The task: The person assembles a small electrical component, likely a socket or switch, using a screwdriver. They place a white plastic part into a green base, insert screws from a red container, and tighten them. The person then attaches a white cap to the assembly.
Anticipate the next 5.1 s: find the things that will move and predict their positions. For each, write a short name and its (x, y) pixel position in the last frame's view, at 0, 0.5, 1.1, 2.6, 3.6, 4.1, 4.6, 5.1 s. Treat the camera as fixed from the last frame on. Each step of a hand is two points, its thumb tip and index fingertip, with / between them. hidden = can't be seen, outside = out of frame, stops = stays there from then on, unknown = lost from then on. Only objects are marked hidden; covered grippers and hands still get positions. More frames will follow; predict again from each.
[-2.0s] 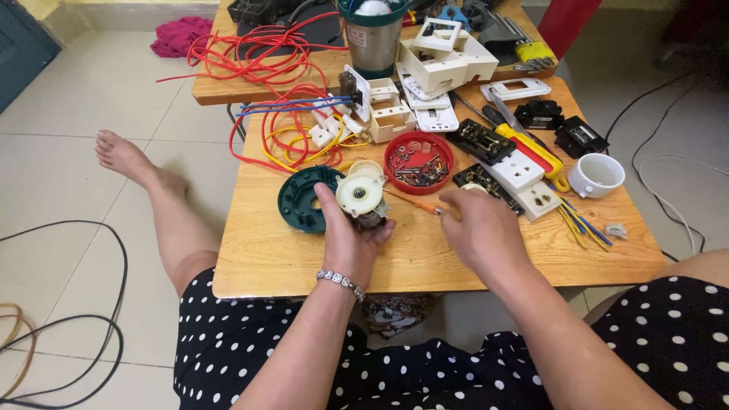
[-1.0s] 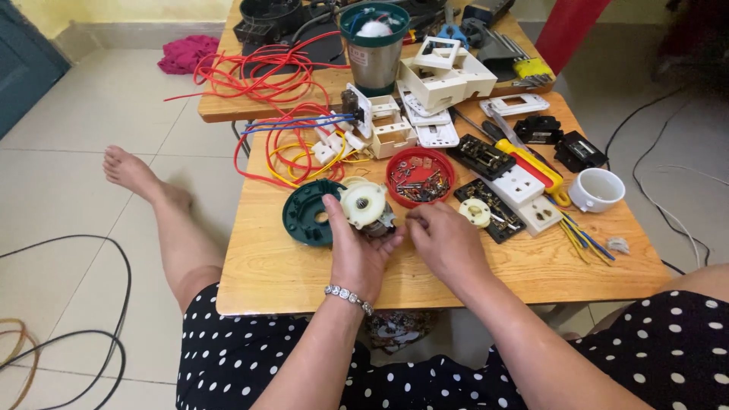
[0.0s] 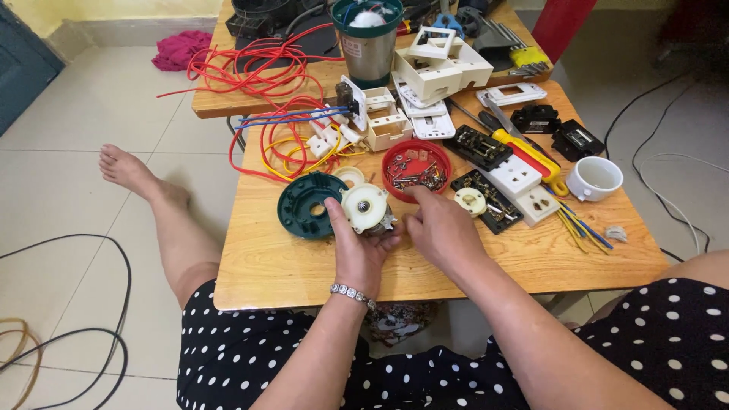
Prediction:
small motor with white plastic cap: (366, 210) (362, 207) (364, 207) (361, 203) (376, 210) stops
round red dish of screws: (416, 170) (419, 195) (421, 208) stops
left hand: (321, 192)/(381, 199) (317, 193)/(378, 198) (321, 195)/(381, 201) (344, 187)/(365, 194) (344, 192)/(367, 189) (350, 189)/(374, 183) (353, 193)/(374, 189) (352, 191)/(375, 191)
right hand: (411, 222)/(404, 197) (434, 230)/(431, 226) (454, 227)/(450, 232) (424, 210)/(413, 198) (398, 221)/(395, 197) (415, 219)/(413, 210) (413, 212)/(411, 200) (410, 213)/(408, 202)

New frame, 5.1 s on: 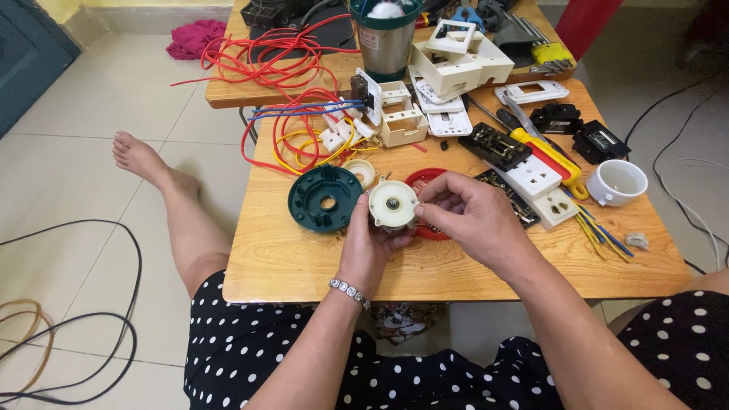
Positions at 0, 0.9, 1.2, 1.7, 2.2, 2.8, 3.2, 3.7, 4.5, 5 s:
small motor with white plastic cap: (392, 206) (387, 204) (371, 201) (372, 200) (374, 201) (374, 196) (378, 197) (381, 197) (386, 207) (387, 206)
left hand: (364, 190)/(387, 190) (359, 190)/(386, 193) (344, 192)/(377, 196) (342, 192)/(376, 196) (345, 191)/(378, 193) (344, 185)/(378, 190) (348, 188)/(380, 192) (352, 186)/(381, 191) (362, 185)/(384, 192) (358, 185)/(383, 191)
right hand: (424, 216)/(422, 204) (423, 211)/(425, 201) (445, 210)/(437, 207) (435, 215)/(427, 219) (417, 217)/(417, 213) (415, 213)/(412, 210) (413, 217)/(413, 211) (424, 199)/(422, 198) (379, 195)/(380, 197) (376, 191)/(378, 191)

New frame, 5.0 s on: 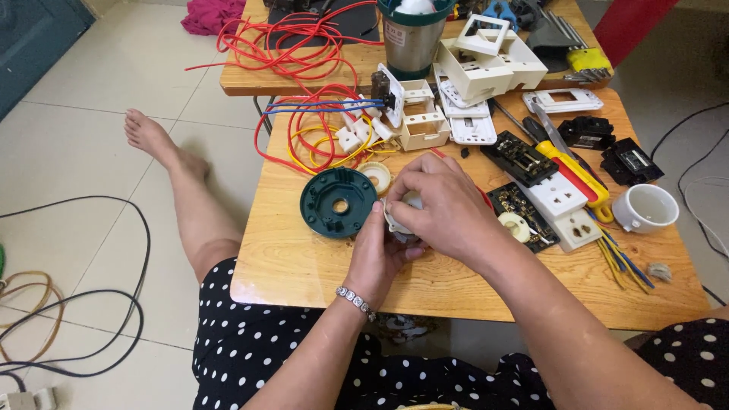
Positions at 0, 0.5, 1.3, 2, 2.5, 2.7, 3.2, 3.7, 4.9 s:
right hand: (394, 208)/(396, 208) (393, 208)/(394, 209) (393, 207)/(395, 203) (442, 188)/(443, 181) (441, 226)/(434, 222) (434, 232)/(435, 226) (449, 222)/(445, 215) (426, 210)/(424, 203) (421, 202)/(424, 204)

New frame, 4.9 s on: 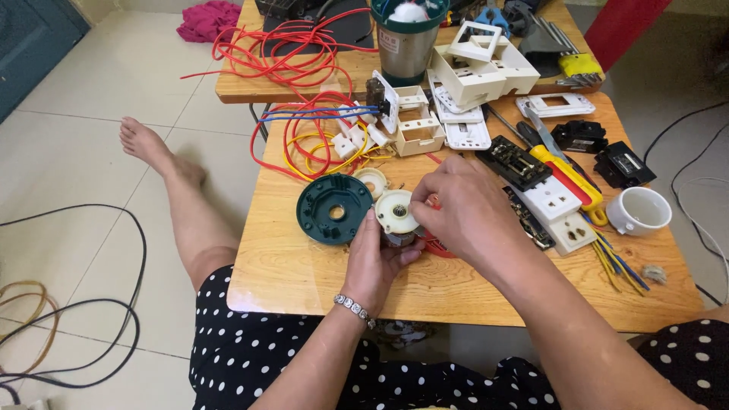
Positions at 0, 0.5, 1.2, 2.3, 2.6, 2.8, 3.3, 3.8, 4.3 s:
right hand: (416, 208)/(419, 209) (418, 198)/(414, 192) (403, 211)/(396, 209) (427, 197)/(419, 193) (426, 197)/(416, 193) (428, 195)/(420, 189) (429, 218)/(406, 215) (433, 219)/(399, 217) (427, 216)/(400, 219)

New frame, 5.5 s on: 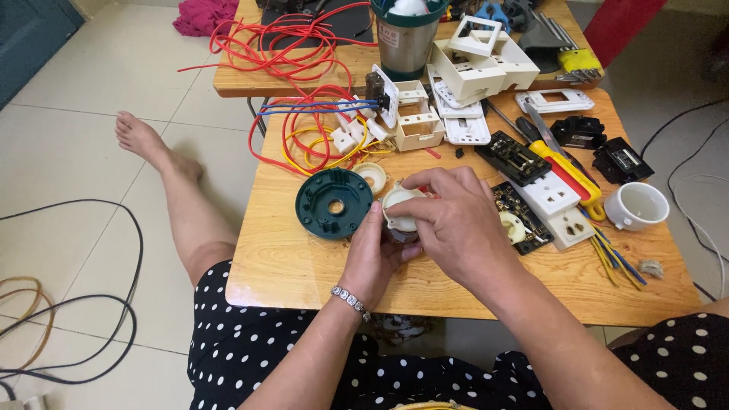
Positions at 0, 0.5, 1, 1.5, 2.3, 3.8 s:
right hand: (418, 208)/(394, 218) (424, 205)/(395, 210) (420, 205)/(391, 212) (418, 207)/(389, 215) (422, 208)/(390, 213) (502, 224)/(502, 224)

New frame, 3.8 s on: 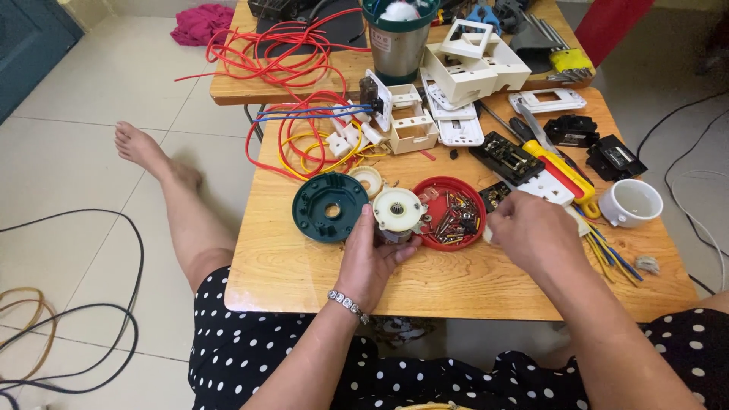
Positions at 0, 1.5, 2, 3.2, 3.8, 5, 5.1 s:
orange tester screwdriver: hidden hidden hidden (408, 141) (401, 140) (384, 147) (385, 148)
right hand: (496, 224)/(497, 224) (399, 199)/(392, 193) (455, 185)/(453, 183) (391, 174)/(393, 154) (385, 176)/(387, 163) (376, 182)/(380, 171) (377, 182)/(381, 176)

